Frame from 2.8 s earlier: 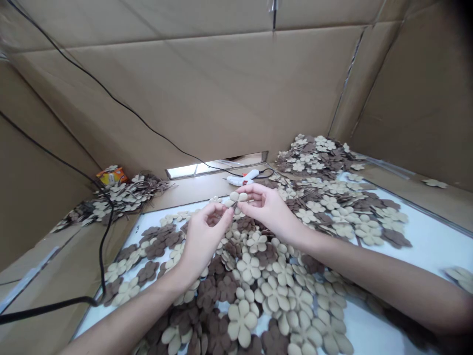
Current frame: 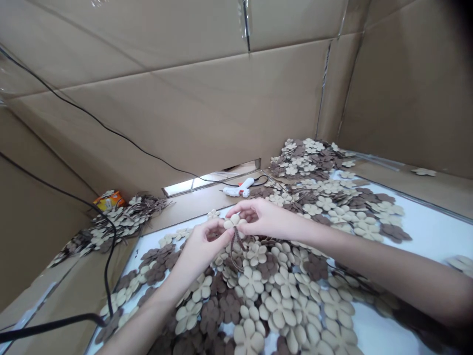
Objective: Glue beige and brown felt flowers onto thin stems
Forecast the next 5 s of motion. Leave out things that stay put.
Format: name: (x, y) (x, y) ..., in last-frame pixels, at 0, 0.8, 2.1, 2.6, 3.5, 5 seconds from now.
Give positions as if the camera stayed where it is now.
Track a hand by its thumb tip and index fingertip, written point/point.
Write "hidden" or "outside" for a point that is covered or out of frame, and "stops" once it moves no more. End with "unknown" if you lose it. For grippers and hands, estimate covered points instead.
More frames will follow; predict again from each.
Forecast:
beige felt flower with brown stems: (234, 222) (236, 223) (240, 212) (237, 223) (237, 227) (232, 223)
left hand: (236, 230)/(233, 236) (237, 228)/(235, 237) (240, 229)/(236, 238) (239, 228)/(236, 238) (236, 224)/(234, 238) (231, 222)/(232, 233)
right hand: (241, 231)/(224, 219) (237, 209)/(226, 210) (244, 206)/(250, 226) (241, 230)/(221, 201) (246, 220)/(234, 216) (240, 226)/(246, 234)

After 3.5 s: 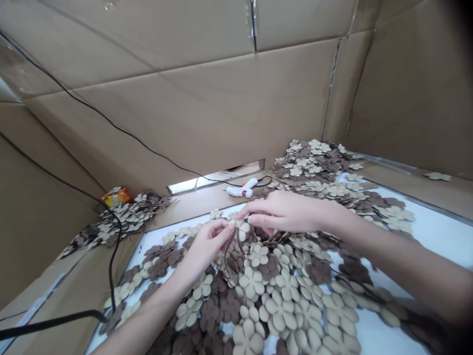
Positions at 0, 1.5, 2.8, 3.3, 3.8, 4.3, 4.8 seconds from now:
beige felt flower with brown stems: (239, 226) (234, 222) (234, 222) (238, 225) (235, 221) (228, 222) (221, 220)
left hand: (238, 223)/(236, 237) (233, 221)/(233, 232) (231, 225)/(230, 237) (236, 230)/(232, 244) (232, 225)/(227, 242) (229, 221)/(224, 238) (224, 218)/(222, 236)
right hand: (248, 219)/(236, 215) (241, 225)/(247, 234) (241, 227)/(252, 235) (245, 233)/(258, 234) (237, 226)/(248, 234) (228, 243)/(241, 260) (239, 251)/(249, 262)

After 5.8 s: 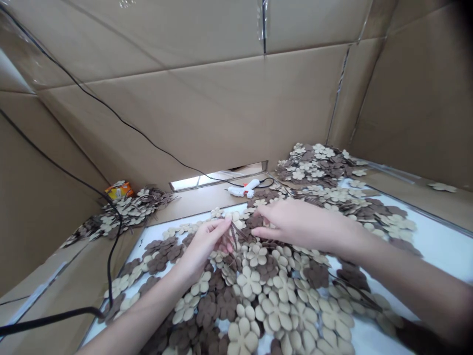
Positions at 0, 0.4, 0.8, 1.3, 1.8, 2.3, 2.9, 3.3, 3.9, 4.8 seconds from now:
beige felt flower with brown stems: (236, 221) (237, 222) (235, 223) (233, 226) (236, 235) (231, 229) (231, 233) (227, 231) (225, 230) (233, 237)
left hand: (233, 220)/(235, 237) (234, 219)/(236, 235) (232, 218)/(234, 230) (231, 217)/(234, 220) (243, 238)/(242, 229) (239, 231)/(239, 223) (235, 233)/(236, 225) (233, 232)/(231, 222) (233, 233)/(230, 221) (240, 236)/(231, 225)
right hand: (253, 234)/(254, 225) (234, 235)/(243, 240) (235, 235)/(245, 243) (234, 237)/(245, 246) (244, 249)/(255, 255) (257, 239)/(275, 245) (261, 198)/(261, 197) (263, 187)/(270, 188) (263, 189)/(262, 190) (256, 208)/(255, 204)

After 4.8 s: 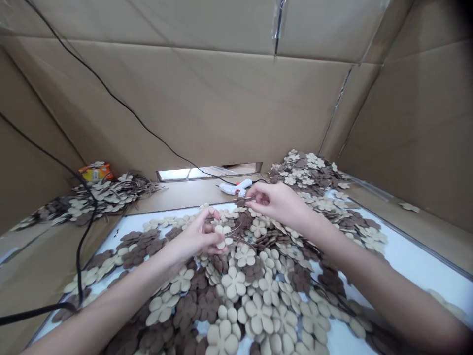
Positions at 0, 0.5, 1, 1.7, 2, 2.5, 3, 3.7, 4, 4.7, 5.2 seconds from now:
beige felt flower with brown stems: (222, 236) (227, 224) (228, 224) (224, 229) (227, 226) (224, 225) (223, 225) (215, 217) (213, 217) (218, 223) (218, 223)
white hot glue gun: (235, 188) (235, 188) (235, 188) (235, 188) (235, 188) (235, 188) (235, 188) (233, 189) (231, 188) (253, 212) (255, 212)
left hand: (230, 235)/(221, 223) (224, 234)/(228, 231) (228, 225)/(228, 230) (223, 217)/(230, 226) (227, 220)/(231, 225) (222, 215)/(227, 224) (226, 223)/(228, 223) (219, 209)/(215, 221) (216, 209)/(216, 221) (217, 214)/(221, 229) (215, 213)/(219, 232)
right hand: (249, 207)/(248, 203) (244, 222)/(243, 224) (247, 220)/(240, 222) (246, 225)/(240, 227) (249, 220)/(240, 225) (246, 221)/(236, 224) (243, 219)/(236, 214) (245, 184)/(235, 183) (240, 185)/(233, 185) (253, 215)/(255, 213) (255, 213)/(258, 212)

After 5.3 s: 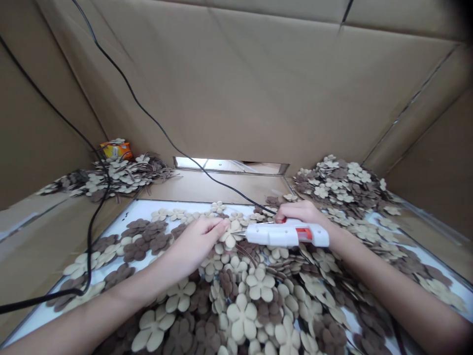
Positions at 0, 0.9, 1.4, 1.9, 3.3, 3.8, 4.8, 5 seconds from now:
beige felt flower with brown stems: (232, 234) (233, 236) (233, 235) (233, 235) (233, 232) (235, 241) (246, 255) (247, 260)
white hot glue gun: (285, 234) (287, 231) (288, 231) (288, 241) (304, 197) (252, 193) stops
left hand: (231, 221)/(229, 244) (233, 224)/(229, 249) (231, 222)/(228, 248) (231, 225)/(223, 247) (231, 222)/(217, 243) (242, 228)/(236, 250) (256, 253)/(250, 258) (259, 259)/(252, 261)
right hand: (279, 229)/(282, 228) (283, 230)/(285, 227) (285, 227)/(286, 227) (290, 222)/(287, 228) (303, 210)/(300, 208) (263, 187)/(255, 185) (340, 231)/(333, 220) (345, 228)/(334, 218)

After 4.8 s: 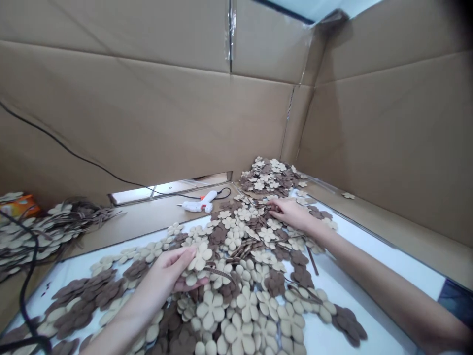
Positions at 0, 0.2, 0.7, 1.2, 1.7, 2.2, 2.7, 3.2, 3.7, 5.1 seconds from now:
beige felt flower with brown stems: (200, 256) (203, 260) (202, 256) (201, 257) (202, 259) (202, 259) (200, 257) (189, 251) (185, 249) (200, 261)
thin brown stem bundle: (262, 204) (263, 202) (261, 204) (253, 232) (251, 232) (255, 231) (232, 240) (231, 244) (222, 274) (215, 243)
left hand: (207, 250)/(206, 258) (210, 253)/(209, 260) (208, 253)/(208, 255) (205, 255)/(207, 257) (207, 254)/(209, 257) (206, 253)/(211, 256) (205, 253)/(211, 257) (194, 247)/(196, 249) (187, 244)/(189, 244) (199, 251)/(202, 268)
right hand: (273, 210)/(268, 204) (274, 206)/(267, 202) (266, 206)/(259, 207) (264, 233)/(257, 230) (257, 243)/(250, 234) (258, 232)/(260, 234) (234, 242)/(240, 238) (239, 231)/(242, 229) (226, 257)/(227, 255) (209, 222)/(208, 232)

